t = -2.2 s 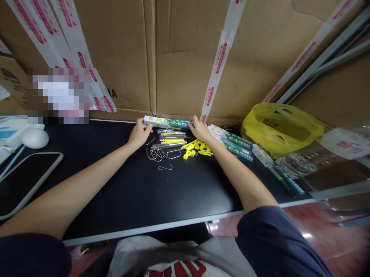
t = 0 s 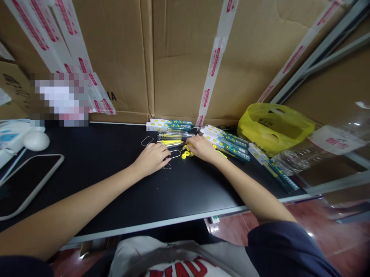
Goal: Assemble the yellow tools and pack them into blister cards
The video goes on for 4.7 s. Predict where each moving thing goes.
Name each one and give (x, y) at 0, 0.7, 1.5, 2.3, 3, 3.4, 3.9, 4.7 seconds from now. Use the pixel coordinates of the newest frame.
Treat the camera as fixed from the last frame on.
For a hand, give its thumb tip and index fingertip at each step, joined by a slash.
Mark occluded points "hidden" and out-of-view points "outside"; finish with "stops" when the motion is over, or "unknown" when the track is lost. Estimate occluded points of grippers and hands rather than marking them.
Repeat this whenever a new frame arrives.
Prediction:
yellow rod with spring: (171, 142) (171, 142) (171, 142) (178, 147) (176, 146) (176, 142) (179, 145) (181, 156)
round yellow cap: (187, 153) (187, 153) (187, 153) (187, 153) (189, 149) (190, 141) (186, 144) (176, 155)
left hand: (170, 158)/(169, 156) (170, 159)/(169, 157) (174, 158)/(173, 150) (168, 150)/(174, 148) (167, 148)/(172, 146) (165, 145)/(170, 143) (169, 149)/(175, 146) (176, 159)/(177, 151)
right hand: (188, 146)/(187, 145) (184, 149)/(183, 148) (180, 151)/(178, 151) (194, 149)/(193, 148) (190, 152)/(190, 150) (190, 144)/(191, 139) (187, 149)/(187, 143) (177, 161)/(176, 156)

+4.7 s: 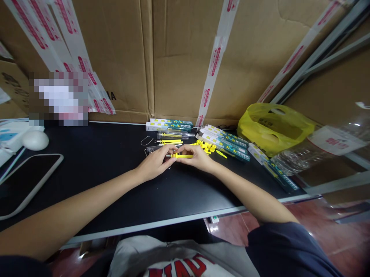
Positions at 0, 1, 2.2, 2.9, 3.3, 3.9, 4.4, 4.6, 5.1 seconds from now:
yellow rod with spring: (181, 156) (172, 148) (169, 140) (165, 140) (165, 144) (167, 157) (166, 149) (166, 150) (172, 151)
round yellow cap: (176, 155) (160, 147) (159, 144) hidden hidden hidden hidden hidden hidden
metal wire hook: (165, 168) (165, 168) (165, 168) (165, 168) (166, 166) (172, 167) (176, 156) (175, 158) (177, 155)
left hand: (175, 159)/(177, 151) (164, 148)/(166, 150) (164, 144)/(165, 145) (161, 142)/(168, 138) (165, 148)/(169, 146) (168, 164)/(166, 164) (172, 154)/(172, 157) (174, 155)/(173, 157) (173, 150)/(172, 157)
right hand: (177, 161)/(176, 156) (196, 145)/(194, 144) (196, 147)/(195, 148) (174, 166)/(169, 161) (172, 167)/(176, 167) (178, 167)/(179, 169) (176, 160)/(177, 158) (174, 161)/(177, 161) (177, 153)/(184, 151)

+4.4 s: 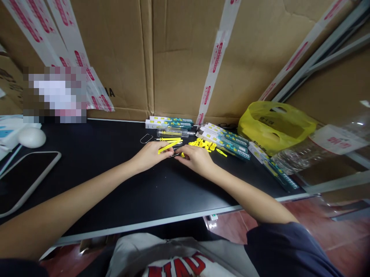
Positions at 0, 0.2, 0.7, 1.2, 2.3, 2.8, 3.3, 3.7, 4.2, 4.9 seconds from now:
yellow rod with spring: (165, 148) (166, 148) (172, 150) (171, 154) (171, 157) stops
left hand: (172, 153)/(171, 155) (174, 154)/(172, 155) (173, 149)/(172, 155) (171, 155)/(174, 156) (170, 157)/(169, 165) (169, 162)/(172, 166) (175, 157)/(174, 162) (176, 159)/(173, 164) (175, 159)/(173, 166) (171, 160)/(171, 166)
right hand: (176, 158)/(177, 156) (174, 159)/(177, 159) (177, 152)/(184, 150) (178, 154)/(182, 155) (178, 157)/(183, 160) (176, 159)/(182, 160) (179, 154)/(182, 156) (179, 156)/(182, 158) stops

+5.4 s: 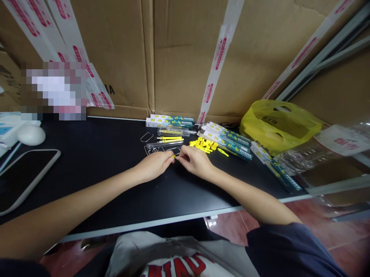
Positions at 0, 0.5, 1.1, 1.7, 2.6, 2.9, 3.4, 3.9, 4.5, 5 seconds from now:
yellow rod with spring: (173, 157) (173, 157) (173, 154) (174, 153) (172, 156) (176, 156) (178, 159) (173, 141) stops
round yellow cap: hidden hidden hidden hidden hidden hidden hidden (166, 135) (172, 140) (175, 151)
left hand: (172, 159)/(171, 165) (173, 159)/(171, 165) (173, 156)/(173, 157) (174, 155)/(173, 157) (176, 156)/(178, 143) (176, 157)/(181, 140) (178, 156)/(181, 142) (157, 125)/(163, 129) (170, 137)/(173, 135) (175, 142)/(175, 143)
right hand: (178, 158)/(184, 160) (178, 158)/(183, 160) (178, 155)/(183, 160) (178, 156)/(184, 162) (178, 156)/(182, 159) (179, 160)/(183, 160) (179, 162)/(181, 161) (181, 151)/(186, 153) (175, 155)/(176, 160) (176, 153)/(175, 160)

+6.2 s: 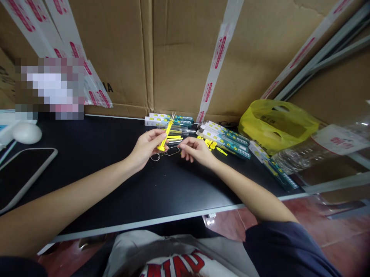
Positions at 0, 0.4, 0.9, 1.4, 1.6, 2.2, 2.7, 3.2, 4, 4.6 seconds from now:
yellow rod with spring: (166, 134) (167, 133) (171, 137) (173, 145) (169, 150) (169, 151) (170, 151) (169, 151) hidden hidden
metal wire hook: (158, 156) hidden hidden hidden hidden hidden (159, 178) (157, 178) (155, 181) (154, 183)
short yellow plastic plug: hidden hidden hidden (198, 141) (195, 138) (187, 146) (185, 146) stops
left hand: (168, 135)/(166, 135) (168, 135)/(166, 136) (169, 140)/(167, 141) (172, 150)/(171, 145) (176, 151)/(179, 145) (176, 152)/(177, 151) (178, 152)/(179, 154) (177, 149)/(178, 153) (174, 149)/(172, 155) (175, 148)/(172, 156)
right hand: (180, 145)/(179, 148) (192, 135)/(192, 137) (203, 148)/(201, 148) (203, 146)/(203, 147) (195, 140)/(198, 140) (186, 147)/(188, 144) (185, 148)/(186, 146) stops

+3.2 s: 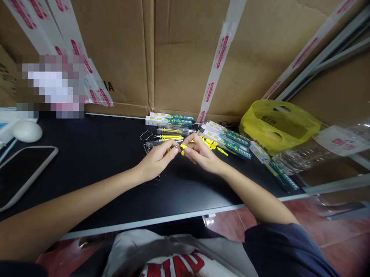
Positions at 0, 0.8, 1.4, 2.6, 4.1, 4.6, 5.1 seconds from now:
yellow rod with spring: (170, 151) hidden hidden hidden (164, 168) (161, 158) (158, 154)
round yellow cap: hidden hidden hidden hidden (153, 182) (155, 173) (153, 168)
metal wire hook: (158, 178) (156, 180) (154, 182) (154, 186) (151, 196) (164, 180) (160, 175)
short yellow plastic plug: (186, 147) (185, 147) (185, 147) (182, 154) (185, 148) (175, 131) (166, 123)
left hand: (178, 149)/(179, 153) (175, 149)/(173, 154) (176, 148)/(172, 156) (178, 149)/(175, 159) (183, 150)/(181, 158) (175, 141)/(171, 143) (169, 135)/(168, 137)
right hand: (185, 149)/(186, 146) (184, 148)/(187, 147) (184, 146)/(185, 147) (180, 152)/(183, 151) (189, 146)/(187, 147) (186, 145)/(184, 138) (188, 143)/(186, 143)

